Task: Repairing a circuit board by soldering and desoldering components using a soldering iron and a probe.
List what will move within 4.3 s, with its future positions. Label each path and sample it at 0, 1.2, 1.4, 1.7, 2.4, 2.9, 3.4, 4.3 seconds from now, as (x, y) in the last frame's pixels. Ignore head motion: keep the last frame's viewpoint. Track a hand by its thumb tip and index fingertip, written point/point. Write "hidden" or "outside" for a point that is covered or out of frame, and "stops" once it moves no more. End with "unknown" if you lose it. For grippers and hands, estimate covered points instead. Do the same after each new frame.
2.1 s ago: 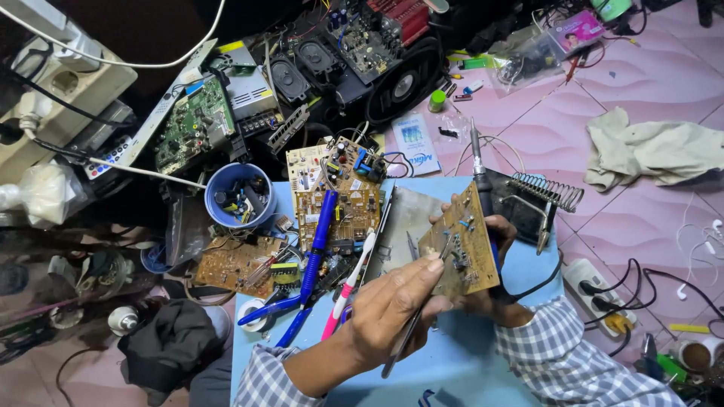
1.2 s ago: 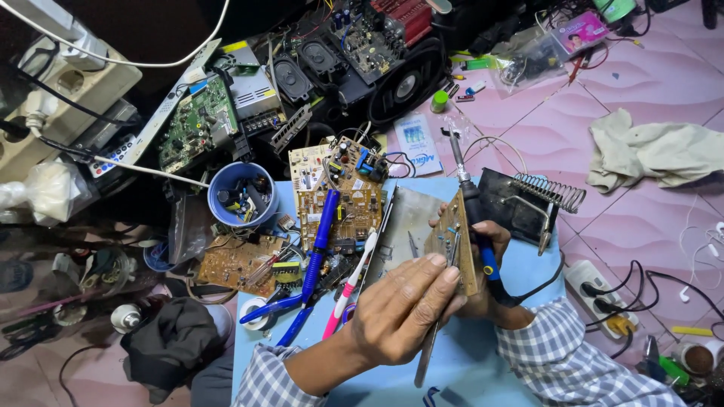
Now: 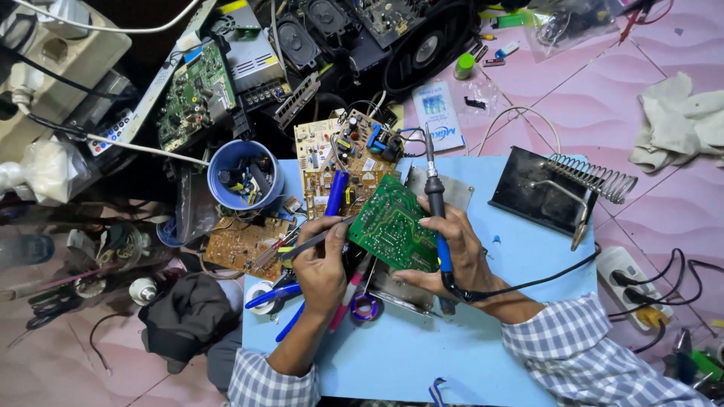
green and tan circuit board: (398, 227) (405, 233) (405, 234) (407, 235) (410, 236) (413, 238) (416, 231) (412, 230)
blue-handled soldering iron: (438, 213) (459, 218) (459, 220) (458, 222) (460, 224) (460, 233) (461, 226) (449, 242)
metal tweezers: (315, 240) (314, 229) (316, 227) (316, 226) (318, 226) (322, 225) (326, 205) (327, 202)
left hand: (341, 224)/(337, 221) (328, 219)/(333, 212) (331, 218)/(333, 210) (333, 219)/(334, 211) (335, 219)/(328, 220) (334, 222)/(329, 221) (343, 202)/(336, 200) (340, 200)/(334, 199)
right hand: (393, 271)/(421, 220) (485, 240)/(468, 218) (492, 236)/(470, 215) (462, 230)/(466, 221) (475, 223)/(473, 224) (459, 233)/(470, 228) (462, 224)/(470, 223) (442, 241)/(451, 241)

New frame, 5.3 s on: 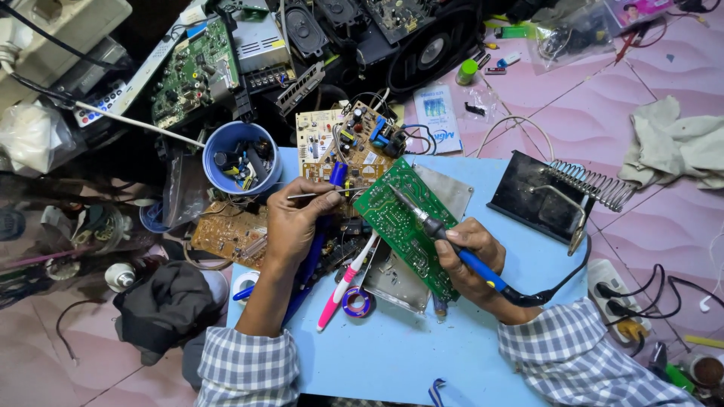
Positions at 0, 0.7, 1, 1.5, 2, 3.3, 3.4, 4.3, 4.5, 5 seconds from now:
metal tweezers: (324, 193) (323, 193) (325, 194) (325, 195) (324, 197) (344, 193) (346, 194) stops
left hand: (338, 192)/(332, 187) (338, 192)/(330, 185) (338, 192)/(331, 185) (340, 193)/(332, 187) (341, 196)/(334, 192) (344, 196)/(345, 190) (344, 197)/(347, 192) (345, 207)/(347, 205) (341, 205)/(345, 203) (339, 207)/(346, 209)
right hand: (440, 239)/(447, 240) (452, 229)/(456, 232) (450, 229)/(457, 232) (450, 230)/(455, 232) (455, 223)/(460, 226) (450, 222)/(455, 225) (450, 221)/(455, 225) (452, 221)/(458, 225) (450, 221)/(455, 225) (447, 218)/(453, 223)

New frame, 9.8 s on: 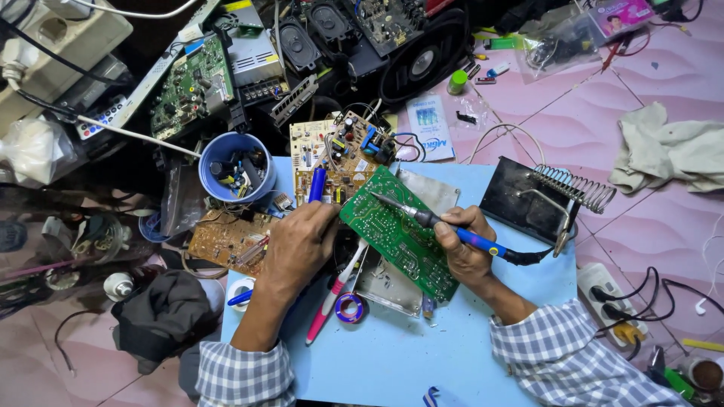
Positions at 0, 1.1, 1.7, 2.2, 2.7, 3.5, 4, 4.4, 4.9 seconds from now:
blue-handled soldering iron: (437, 224) (430, 247) (430, 246) (431, 242) (430, 241) (431, 241) (432, 240) (432, 240) (437, 234)
left hand: (339, 220)/(338, 217) (335, 217)/(337, 214) (343, 221)/(343, 220) (343, 224)/(351, 224) (344, 224)/(344, 207) (343, 228)/(339, 213) (332, 225)/(338, 205) (338, 228)/(337, 223) (340, 225)/(336, 225)
right hand: (440, 218)/(445, 221) (422, 250)/(427, 249) (422, 250)/(426, 246) (425, 248)/(429, 246) (423, 249)/(428, 245) (425, 245)/(430, 243) (427, 244)/(430, 242) (426, 245)/(430, 243) (433, 242)/(433, 234)

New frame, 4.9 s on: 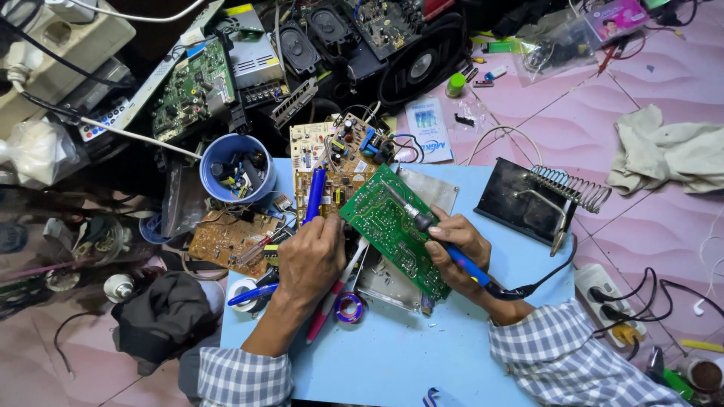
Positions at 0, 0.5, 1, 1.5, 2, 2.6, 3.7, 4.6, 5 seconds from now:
left hand: (339, 226)/(334, 225) (339, 224)/(334, 222) (338, 224)/(333, 220) (339, 223)/(333, 219) (337, 224)/(332, 218) (338, 223)/(334, 215) (337, 223)/(333, 216) (328, 222)/(328, 211) (318, 218)/(315, 213)

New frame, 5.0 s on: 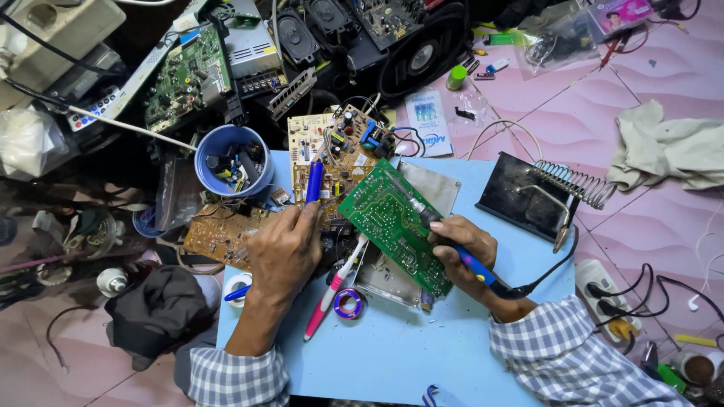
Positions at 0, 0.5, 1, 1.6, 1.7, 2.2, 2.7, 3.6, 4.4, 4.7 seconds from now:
green and tan circuit board: (396, 225) (389, 218) (409, 211) (432, 210) (439, 218) (440, 227) (418, 222) (391, 250) (384, 255) (399, 244)
blue-handled soldering iron: (441, 232) (426, 226) (444, 214) (468, 191) (468, 192) (467, 200) (456, 206) (432, 239) (432, 259) (451, 250)
metal tweezers: hidden (298, 224) hidden hidden hidden hidden (346, 237) (342, 264) (362, 298) (379, 291)
left hand: (317, 213)/(314, 208) (306, 208)/(305, 206) (314, 210)/(311, 201) (317, 209)/(320, 202) (318, 210)/(321, 203) (321, 213)/(322, 204) (342, 228)/(336, 212) (355, 236)/(349, 227) (356, 256)/(351, 232) (372, 255)/(368, 225)
right hand: (438, 247)/(430, 230) (388, 276)/(409, 227) (411, 257)/(430, 220) (459, 249)/(466, 189) (466, 255)/(465, 192) (478, 264)/(464, 192) (447, 274)/(454, 212) (411, 303)/(423, 250) (401, 308)/(416, 272) (413, 303)/(435, 268)

